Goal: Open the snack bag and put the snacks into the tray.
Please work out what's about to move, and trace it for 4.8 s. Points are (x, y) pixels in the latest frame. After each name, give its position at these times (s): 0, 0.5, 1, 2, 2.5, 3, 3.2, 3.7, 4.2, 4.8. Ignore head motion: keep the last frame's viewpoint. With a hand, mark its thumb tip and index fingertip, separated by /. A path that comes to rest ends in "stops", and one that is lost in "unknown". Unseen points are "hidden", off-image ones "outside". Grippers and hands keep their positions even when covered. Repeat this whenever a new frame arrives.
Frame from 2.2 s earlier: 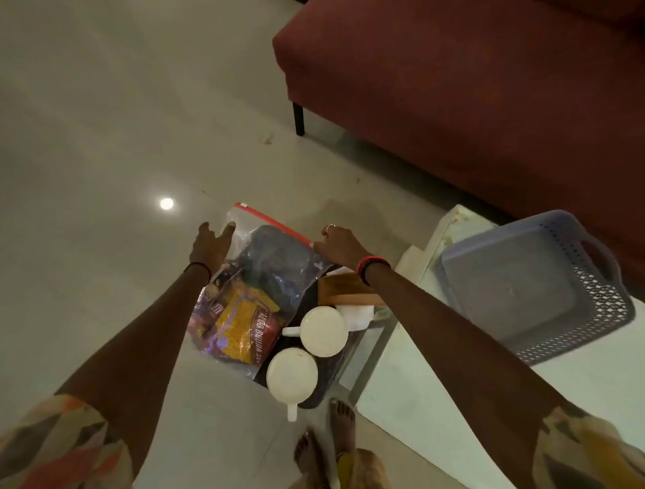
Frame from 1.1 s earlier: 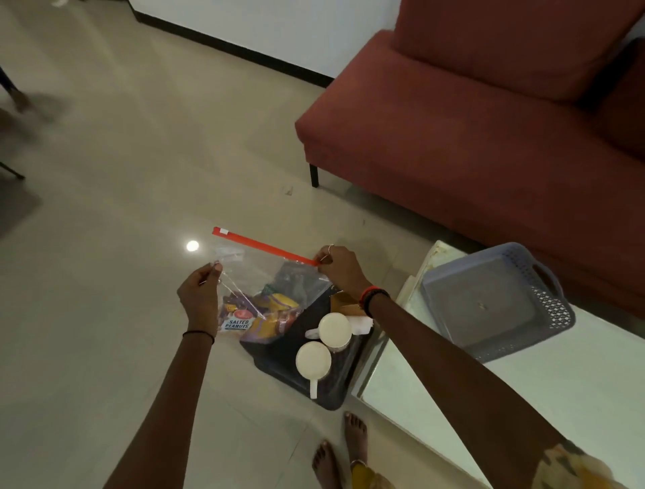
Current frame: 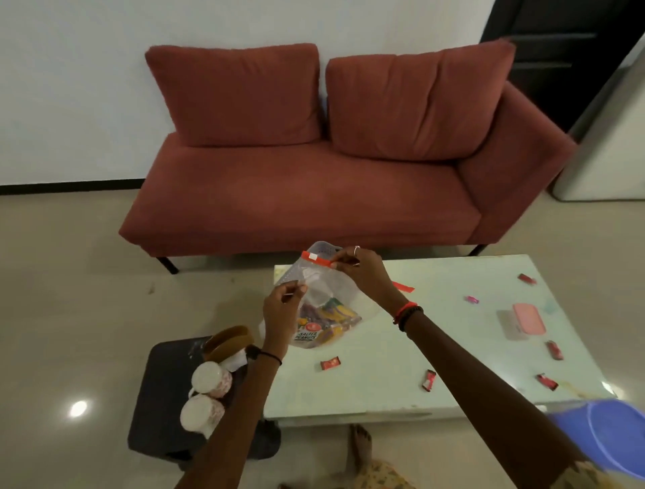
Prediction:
clear zip bag with red seal: (316, 300) (372, 300) (357, 301) (344, 289) (341, 296) (344, 293) (355, 300) (369, 307) (354, 300) (357, 317)
black-edged salted peanuts packet: (308, 328) (372, 316) (357, 315) (329, 313) (319, 317) (324, 313) (334, 303) (340, 300) (345, 297) (333, 296)
left hand: (303, 287)/(299, 286) (352, 274)/(350, 270) (354, 269)/(351, 266) (318, 258)/(318, 257) (311, 262)/(310, 259) (313, 262)/(311, 259) (312, 258)/(310, 257) (358, 284)/(348, 290) (319, 290)/(316, 293) (335, 298)/(332, 300)
right hand: (334, 268)/(332, 265) (382, 275)/(378, 272) (360, 270)/(360, 268) (403, 279)/(404, 275) (357, 271)/(352, 270) (354, 272)/(350, 271) (353, 279)/(354, 280) (357, 275)/(353, 279) (374, 264)/(379, 267) (335, 326)/(331, 336)

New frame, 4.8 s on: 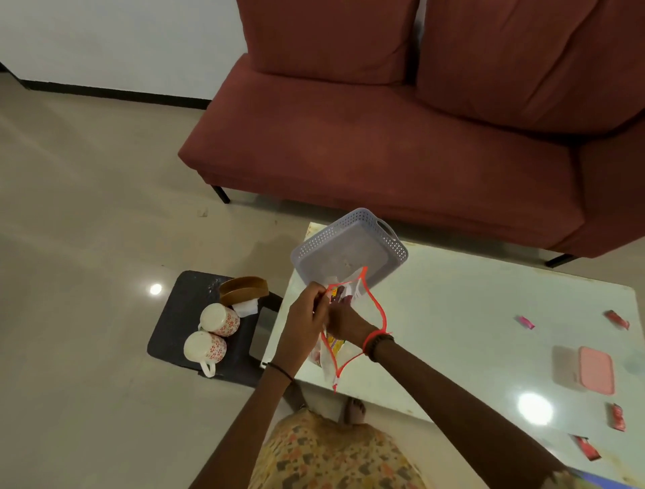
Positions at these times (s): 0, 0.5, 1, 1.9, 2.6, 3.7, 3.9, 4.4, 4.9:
clear zip bag with red seal: (348, 325) (321, 312) (284, 266) (264, 212) (267, 219) (315, 272) (320, 279) (301, 269) (285, 247)
yellow and red snack packet: hidden hidden (284, 264) (363, 226) stops
black-edged salted peanuts packet: (330, 291) (317, 288) (289, 252) (255, 208) (256, 214) hidden hidden (296, 248) (359, 200)
green-edged snack packet: hidden hidden hidden (270, 224) (270, 229) hidden hidden (301, 281) (284, 262)
left hand: (328, 295)/(326, 296) (301, 277)/(301, 278) (266, 243)/(264, 248) (243, 193)/(244, 198) (247, 204)/(246, 206) (294, 245)/(293, 248) (300, 249)/(298, 249) (276, 240)/(274, 243) (260, 225)/(258, 228)

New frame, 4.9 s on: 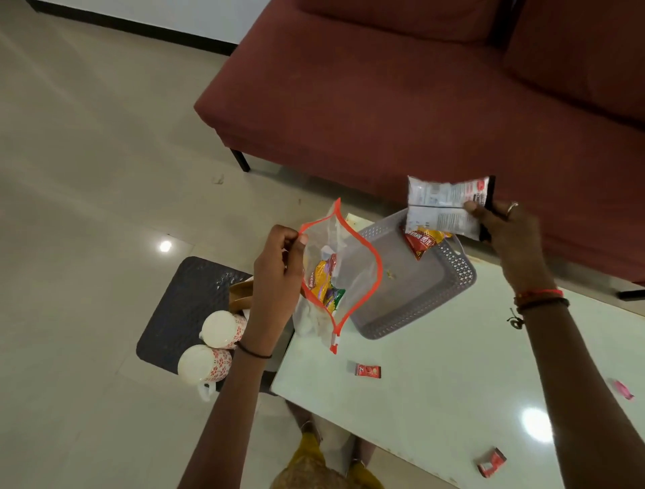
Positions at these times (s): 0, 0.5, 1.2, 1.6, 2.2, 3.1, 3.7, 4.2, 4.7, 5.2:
clear zip bag with red seal: (337, 274) (329, 247) (324, 269) (325, 291) (335, 321) (285, 264) (296, 250) (296, 247) (307, 276) (343, 317)
black-edged salted peanuts packet: (448, 207) (445, 261) stops
red-edged snack packet with white back: (322, 276) (319, 253) (312, 273) (310, 304) (346, 258) (403, 186) (415, 232) (412, 236) stops
green-edged snack packet: (334, 298) (328, 269) (323, 289) (320, 318) (307, 307) (288, 292) (297, 268) (298, 261) (299, 285) hidden
left hand: (303, 235)/(298, 238) (293, 213)/(291, 216) (294, 236)/(293, 241) (298, 252)/(296, 256) (304, 272)/(304, 274) (251, 227)/(248, 233) (264, 220)/(264, 225) (267, 220)/(268, 225) (281, 241)/(279, 248) (311, 271)/(309, 276)
right hand: (465, 210)/(465, 209) (458, 259)/(461, 257) (417, 204)/(416, 205) (317, 288)/(310, 285) (315, 297)/(314, 293) (425, 186)/(412, 174) (423, 229)/(429, 217) (430, 221)/(434, 221) (327, 230)/(326, 227) (330, 325)/(326, 317)

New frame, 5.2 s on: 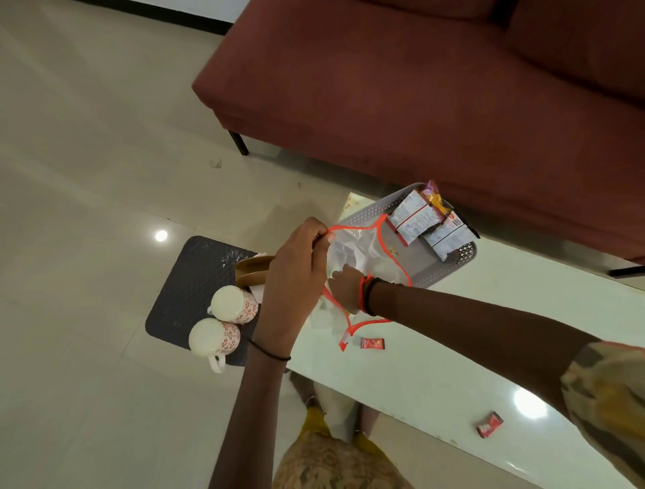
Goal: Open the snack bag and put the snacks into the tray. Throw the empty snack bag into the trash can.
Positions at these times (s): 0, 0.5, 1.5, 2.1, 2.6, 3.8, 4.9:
clear zip bag with red seal: (358, 277) (359, 282) (324, 244) (336, 242) (340, 251) (391, 325) outside
green-edged snack packet: hidden hidden (443, 211) (437, 247) stops
left hand: (326, 234)/(324, 240) (326, 246)/(323, 247) (286, 204)/(286, 210) (303, 195)/(303, 198) (311, 206)/(313, 210) (388, 320)/(369, 284) outside
right hand: (338, 295)/(334, 288) (341, 284)/(341, 291) (454, 203)/(459, 211) (451, 243)/(454, 240) (460, 230)/(457, 225) (432, 309)/(421, 294) outside

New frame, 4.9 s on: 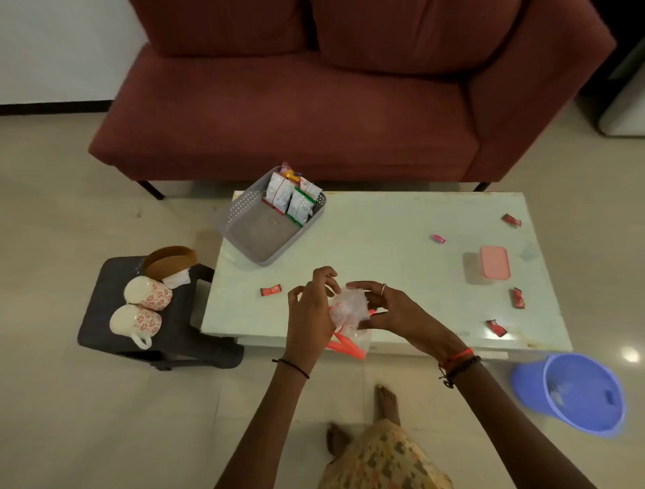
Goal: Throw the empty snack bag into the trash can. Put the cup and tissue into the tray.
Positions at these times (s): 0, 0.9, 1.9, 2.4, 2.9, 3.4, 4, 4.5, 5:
clear zip bag with red seal: (348, 321) (610, 401) (590, 396) (590, 396) hidden hidden hidden hidden hidden
left hand: (344, 306)/(333, 277) (609, 362)/(595, 340) (539, 321)/(524, 306) (356, 325)/(339, 314) (227, 339)/(214, 332) (169, 320)/(157, 317) (148, 312)/(107, 317) (151, 314)/(122, 309) (136, 313)/(107, 309)
right hand: (353, 329)/(345, 290) outside (603, 349)/(604, 331) (437, 303)/(432, 277) (300, 301)/(296, 279) (213, 287)/(216, 271) (154, 288)/(159, 269) (137, 303)/(132, 279) (139, 299)/(144, 273)

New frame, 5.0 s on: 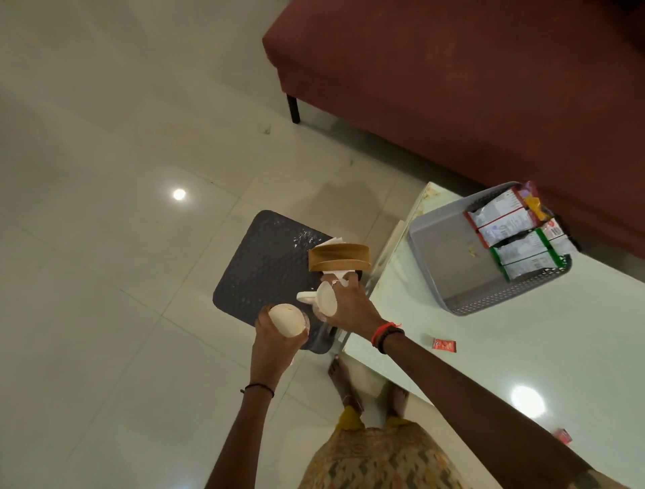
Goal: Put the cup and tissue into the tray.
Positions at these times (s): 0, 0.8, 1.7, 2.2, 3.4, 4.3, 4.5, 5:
white floral mug: (288, 322) (444, 229) (479, 226) (486, 221) (480, 223) stops
white floral mug: (329, 299) (497, 263) (491, 267) (494, 264) (503, 261) stops
wooden tissue holder: (339, 258) (339, 258) (339, 258) (339, 258) (345, 255) (446, 241) (459, 256) (454, 270)
left hand: (311, 333)/(273, 305) (470, 247)/(440, 210) (494, 245)/(476, 209) (497, 239)/(485, 205) (335, 265)/(329, 241) (435, 240)/(446, 220) (448, 246)/(465, 232) (443, 254)/(457, 245)
right hand: (316, 313)/(325, 275) (492, 283)/(505, 242) (494, 281)/(494, 246) (498, 279)/(497, 243) (370, 269)/(363, 241) (462, 262)/(467, 248) (468, 276)/(476, 268) (465, 281)/(472, 280)

